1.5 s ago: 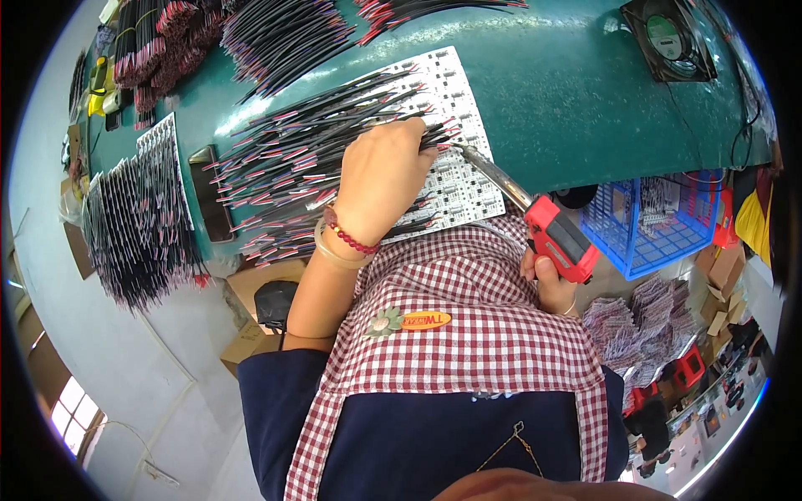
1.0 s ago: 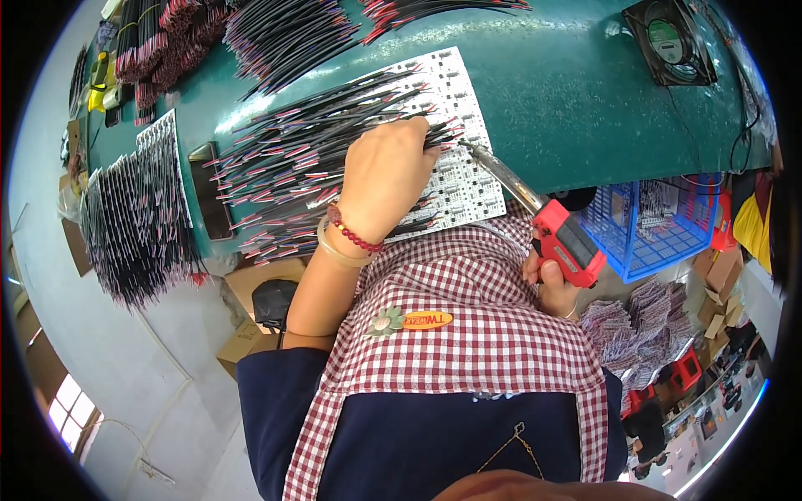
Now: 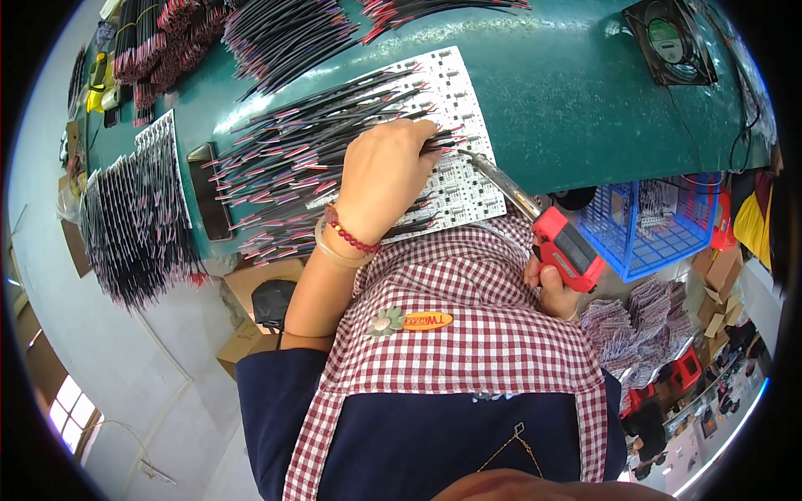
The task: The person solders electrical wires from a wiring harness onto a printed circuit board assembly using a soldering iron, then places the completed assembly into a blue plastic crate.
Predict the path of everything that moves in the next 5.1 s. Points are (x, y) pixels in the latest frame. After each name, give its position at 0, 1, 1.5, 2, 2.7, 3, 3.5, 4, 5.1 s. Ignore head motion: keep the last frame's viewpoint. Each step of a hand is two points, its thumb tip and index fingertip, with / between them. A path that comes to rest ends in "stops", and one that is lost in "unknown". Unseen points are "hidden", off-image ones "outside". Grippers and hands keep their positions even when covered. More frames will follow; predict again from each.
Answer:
red soldering gun: (554, 232) (545, 233) (567, 234) (576, 240) (553, 227) (548, 226) (560, 234) (550, 234) (546, 246)
bunch of black wires with red tips: (434, 142) (433, 139) (434, 137) (400, 184) (418, 153) (421, 152) (423, 151) (428, 150) (434, 152)
left hand: (435, 153)/(421, 143) (437, 151)/(423, 141) (438, 150)/(422, 140) (412, 178)/(398, 161) (421, 163)/(408, 157) (422, 161)/(408, 160) (426, 158)/(409, 160) (429, 160)/(421, 149) (431, 163)/(427, 150)
right hand: (544, 267)/(532, 269) (530, 268)/(524, 270) (552, 270)/(537, 266) (562, 276)/(544, 268) (542, 264)/(530, 247) (536, 262)/(527, 266) (540, 273)/(530, 264) (535, 273)/(527, 269) (526, 278)/(527, 270)

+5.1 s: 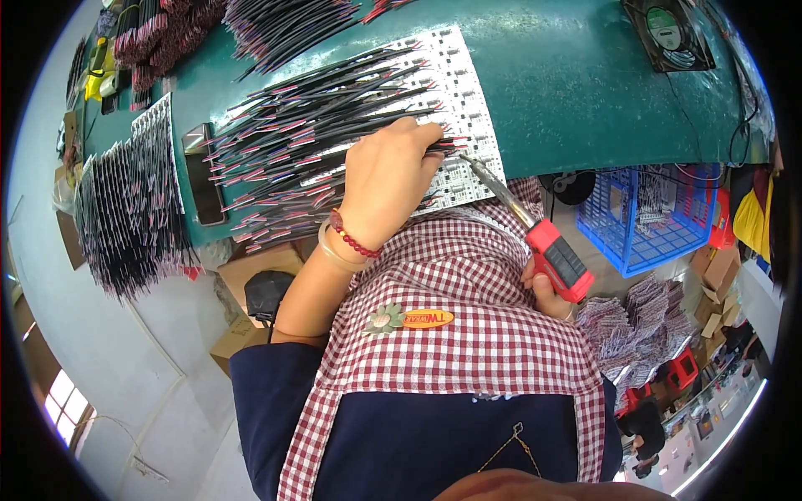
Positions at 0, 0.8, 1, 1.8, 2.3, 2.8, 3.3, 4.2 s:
red soldering gun: (546, 243) (570, 254) (568, 254) (552, 249) (547, 254) (540, 261) (554, 263) (555, 264)
bunch of black wires with red tips: (437, 145) (378, 197) (432, 172) (434, 169) (436, 168) stops
left hand: (435, 156)/(431, 143) (399, 164)/(399, 145) (431, 181)/(426, 168) (438, 179)/(423, 172) (437, 177)/(424, 173) (438, 176)/(425, 174) (441, 175)/(428, 171) (441, 176)/(430, 168)
right hand: (527, 274)/(527, 266) (549, 289)/(537, 278) (552, 288)/(539, 276) (534, 284)/(531, 273) (528, 283)/(528, 274) (526, 286)/(533, 272) (536, 282)/(534, 280) (533, 285)/(534, 280)

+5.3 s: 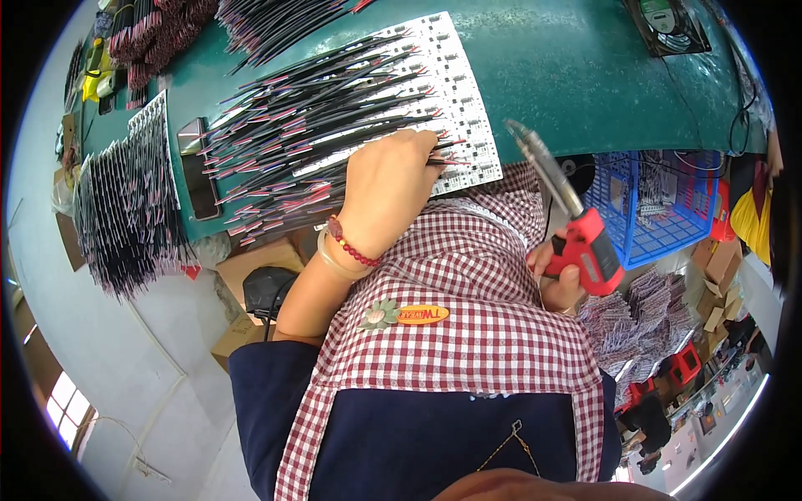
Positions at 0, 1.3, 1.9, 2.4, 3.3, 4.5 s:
red soldering gun: (581, 237) (558, 218) (549, 222) (554, 234) (543, 236) (547, 242)
bunch of black wires with red tips: (436, 153) (417, 147) (422, 149) (425, 150) stops
left hand: (437, 167)/(425, 158) (429, 145)/(417, 140) (430, 144)/(416, 147) (428, 144)/(417, 147) (430, 152)/(423, 143) (431, 152)/(426, 147)
right hand: (572, 272)/(546, 231) (554, 254)/(536, 245) (537, 257)/(529, 254) (529, 267)/(528, 259) (526, 266)/(526, 261) (527, 274)/(526, 269)

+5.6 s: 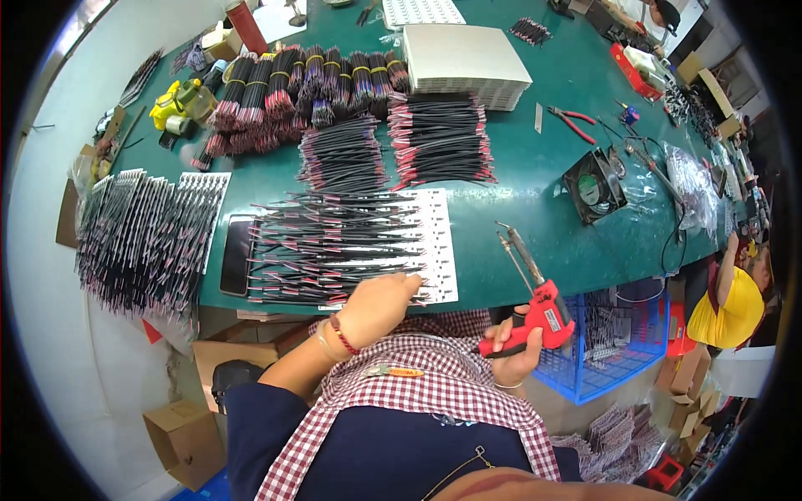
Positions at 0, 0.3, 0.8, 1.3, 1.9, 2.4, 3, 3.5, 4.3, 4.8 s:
red soldering gun: (544, 304) (510, 269) (506, 270) (555, 276) (563, 274) (569, 272) (504, 264) (493, 270) (501, 276) (500, 275)
bunch of black wires with purple tips: hidden hidden hidden hidden (336, 139) (334, 125) (416, 201) (424, 202) stops
left hand: (401, 293)/(410, 287) (364, 212)/(366, 205) (366, 237)/(370, 224) (441, 140)/(446, 127) (353, 163)/(351, 144) (334, 137)/(330, 137) (422, 208)/(422, 202) stops
right hand: (544, 327)/(520, 306) (511, 289)/(485, 276) (508, 293)/(483, 280) (552, 298)/(528, 278) unknown

